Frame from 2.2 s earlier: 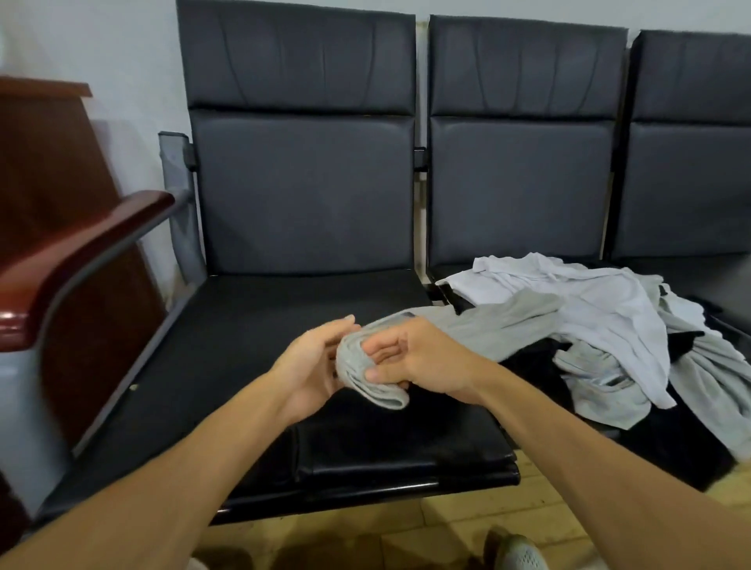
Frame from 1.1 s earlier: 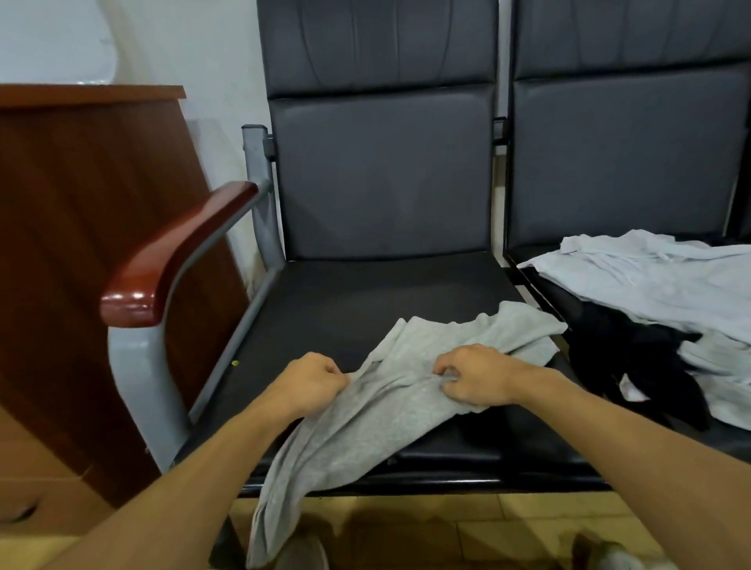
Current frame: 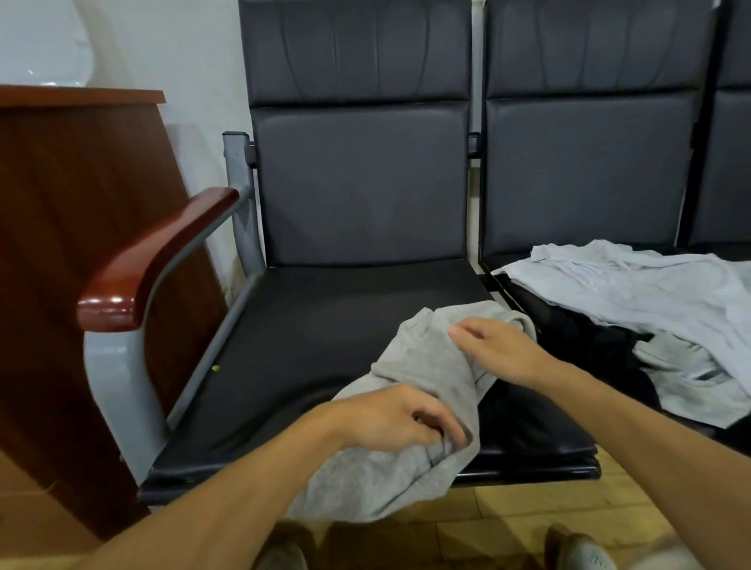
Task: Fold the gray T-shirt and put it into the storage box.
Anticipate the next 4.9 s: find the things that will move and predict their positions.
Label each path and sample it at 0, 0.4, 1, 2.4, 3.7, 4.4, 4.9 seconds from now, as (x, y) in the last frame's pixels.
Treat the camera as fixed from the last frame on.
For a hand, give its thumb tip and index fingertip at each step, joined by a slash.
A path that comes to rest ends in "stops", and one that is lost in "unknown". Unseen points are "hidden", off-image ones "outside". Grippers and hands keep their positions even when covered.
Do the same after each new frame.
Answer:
gray sleeveless T-shirt: (420, 370) (415, 409) (437, 405) (410, 396) (397, 373) (437, 440) (413, 408)
left hand: (435, 428)/(461, 436) (395, 392)/(383, 381) (337, 341)/(332, 345) (335, 303)/(346, 311) (339, 357)/(331, 348) (377, 464)/(384, 454) (367, 433)/(378, 381)
right hand: (445, 327)/(445, 340) (446, 374)/(446, 376) (546, 404)/(557, 407) (436, 277)/(426, 291) (426, 305)/(424, 302) (451, 398)/(455, 420) (471, 401)/(460, 410)

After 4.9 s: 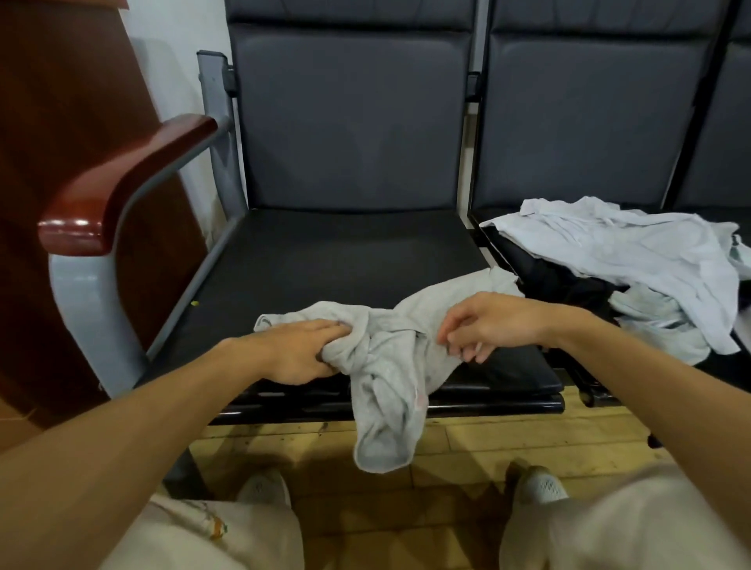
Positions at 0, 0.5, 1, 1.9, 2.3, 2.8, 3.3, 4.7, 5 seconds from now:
gray sleeveless T-shirt: (393, 347) (407, 325) (381, 334) (392, 349) (384, 337) (391, 355) (387, 358) (391, 333) (371, 328)
left hand: (347, 368)/(361, 322) (361, 363)/(370, 358) (293, 374)/(348, 390) (349, 376)/(361, 376) (348, 357)/(353, 353) (391, 389)/(389, 400) (382, 362)/(365, 368) (392, 353)/(375, 321) (344, 339)/(344, 326)
right hand: (449, 340)/(439, 349) (436, 318)/(435, 319) (413, 374)/(399, 369) (453, 329)/(454, 334) (413, 345)/(425, 351) (431, 311)/(417, 322) (424, 329)/(394, 335) (438, 351)/(441, 360) (462, 335)/(465, 345)

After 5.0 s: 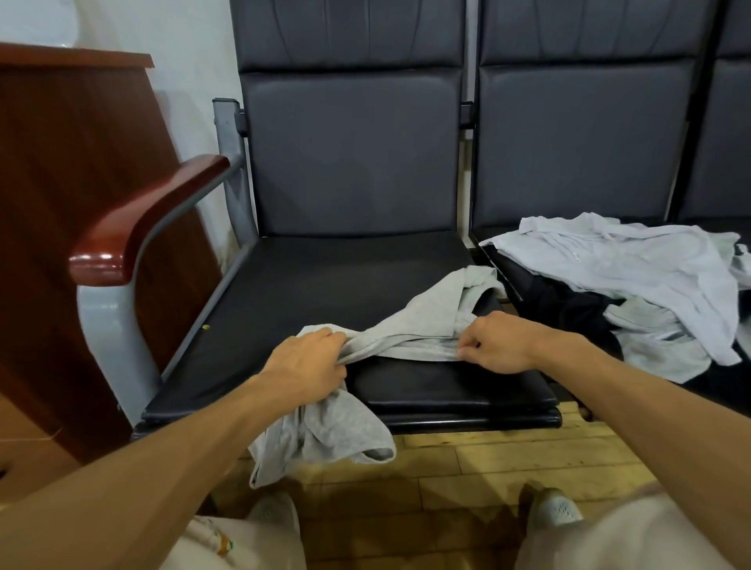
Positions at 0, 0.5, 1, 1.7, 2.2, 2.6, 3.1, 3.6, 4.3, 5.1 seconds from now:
gray sleeveless T-shirt: (370, 347) (377, 359) (358, 369) (368, 361) (414, 375) (419, 372) (413, 359) (418, 365) (424, 371) (386, 328)
left hand: (343, 357)/(344, 346) (381, 362)/(368, 371) (258, 334)/(264, 339) (258, 312)/(259, 314) (275, 334)/(287, 336) (322, 330)/(315, 347) (291, 284)/(291, 285) (307, 302)/(306, 313) (326, 326)/(333, 332) (275, 219)/(278, 242)
right hand: (457, 351)/(461, 361) (401, 350)/(398, 332) (399, 343)/(393, 335) (459, 275)/(447, 282) (501, 295)/(488, 298) (503, 294)/(483, 291) (522, 285)/(503, 278) (518, 290)/(509, 282) (514, 287)/(504, 290) (509, 218)/(497, 231)

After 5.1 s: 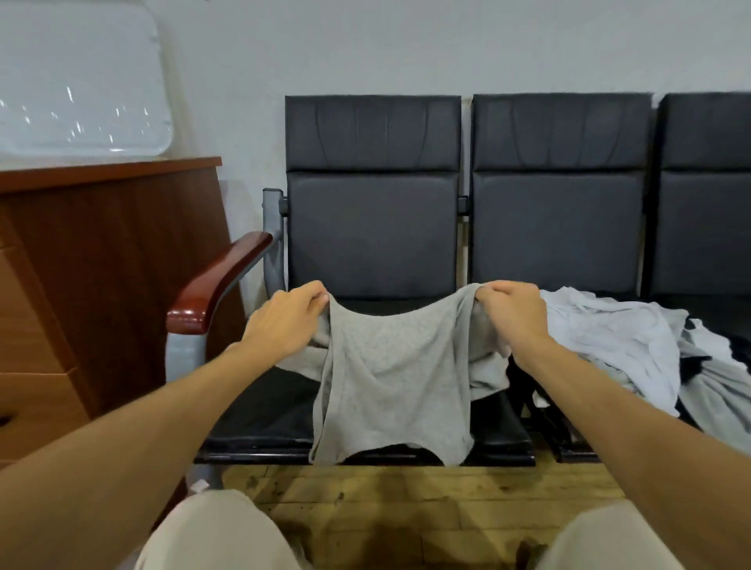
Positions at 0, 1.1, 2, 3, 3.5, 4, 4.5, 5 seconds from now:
gray sleeveless T-shirt: (397, 370) (412, 384) (384, 403) (389, 379) (385, 383) (386, 377) (385, 368) (377, 355)
left hand: (322, 290)/(323, 306) (286, 215)/(303, 234) (329, 306)/(326, 310) (358, 386)/(363, 374) (394, 478)/(385, 446) (382, 426)/(386, 425) (371, 388)/(374, 392) (302, 373)/(304, 383)
right hand: (484, 295)/(477, 303) (523, 198)/(530, 207) (430, 308)/(430, 311) (431, 366)/(421, 362) (436, 481)/(428, 444) (428, 430)/(432, 434) (431, 365)/(445, 368) (457, 321)/(464, 330)

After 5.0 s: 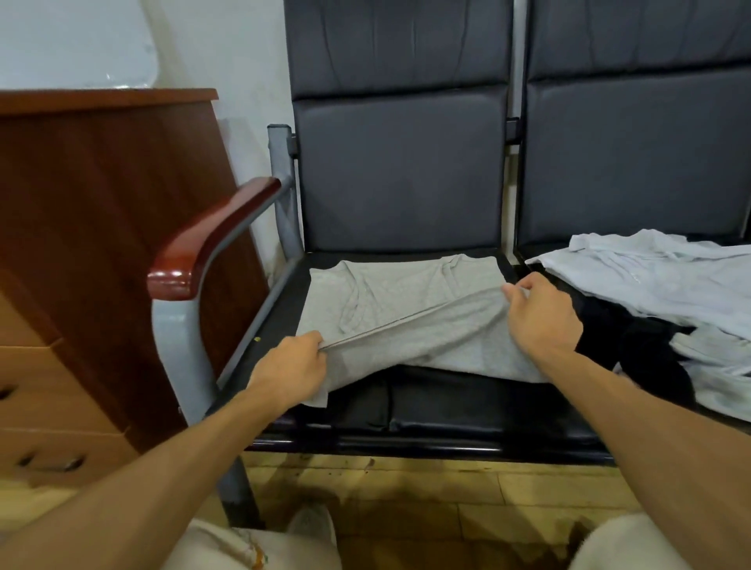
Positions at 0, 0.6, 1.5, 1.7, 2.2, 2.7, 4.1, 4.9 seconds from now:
gray sleeveless T-shirt: (405, 323) (399, 327) (404, 339) (406, 323) (402, 336) (398, 325) (411, 381) (500, 385)
left hand: (314, 347)/(317, 358) (310, 322)/(310, 346) (297, 282)/(299, 285) (302, 258)/(299, 267) (310, 281)/(309, 279) (361, 347)/(361, 320) (313, 342)/(311, 340) (514, 320)/(527, 311)
right hand: (510, 280)/(518, 290) (482, 318)/(480, 329) (483, 272)/(482, 279) (470, 255)/(472, 262) (445, 269)/(448, 272) (421, 352)/(421, 323) (445, 341)/(445, 312) (613, 321)/(607, 292)

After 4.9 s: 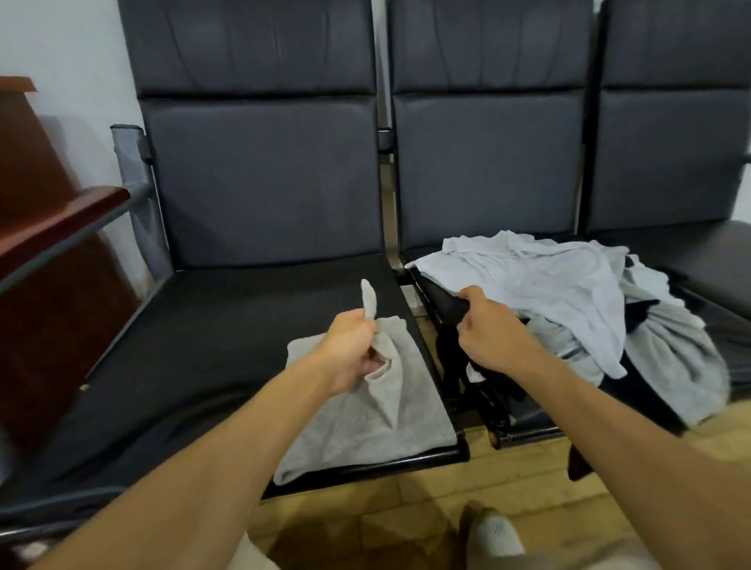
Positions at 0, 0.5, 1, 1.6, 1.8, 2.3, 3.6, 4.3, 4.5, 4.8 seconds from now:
gray sleeveless T-shirt: (366, 400) (372, 395) (298, 415) (286, 417) (280, 414) (276, 395) outside outside outside hidden
left hand: (376, 331)/(389, 321) (364, 375)/(376, 356) (289, 407)/(297, 385) (238, 396)/(209, 408) (225, 387)/(221, 376) (205, 351)/(217, 368) outside outside outside (214, 382)/(228, 380)
right hand: (464, 323)/(460, 296) (430, 329)/(425, 316) (360, 352)/(365, 355) (315, 386)/(349, 379) (310, 395)/(332, 382) (290, 340)/(287, 347) outside outside (116, 444)/(118, 440) (327, 388)/(323, 386)

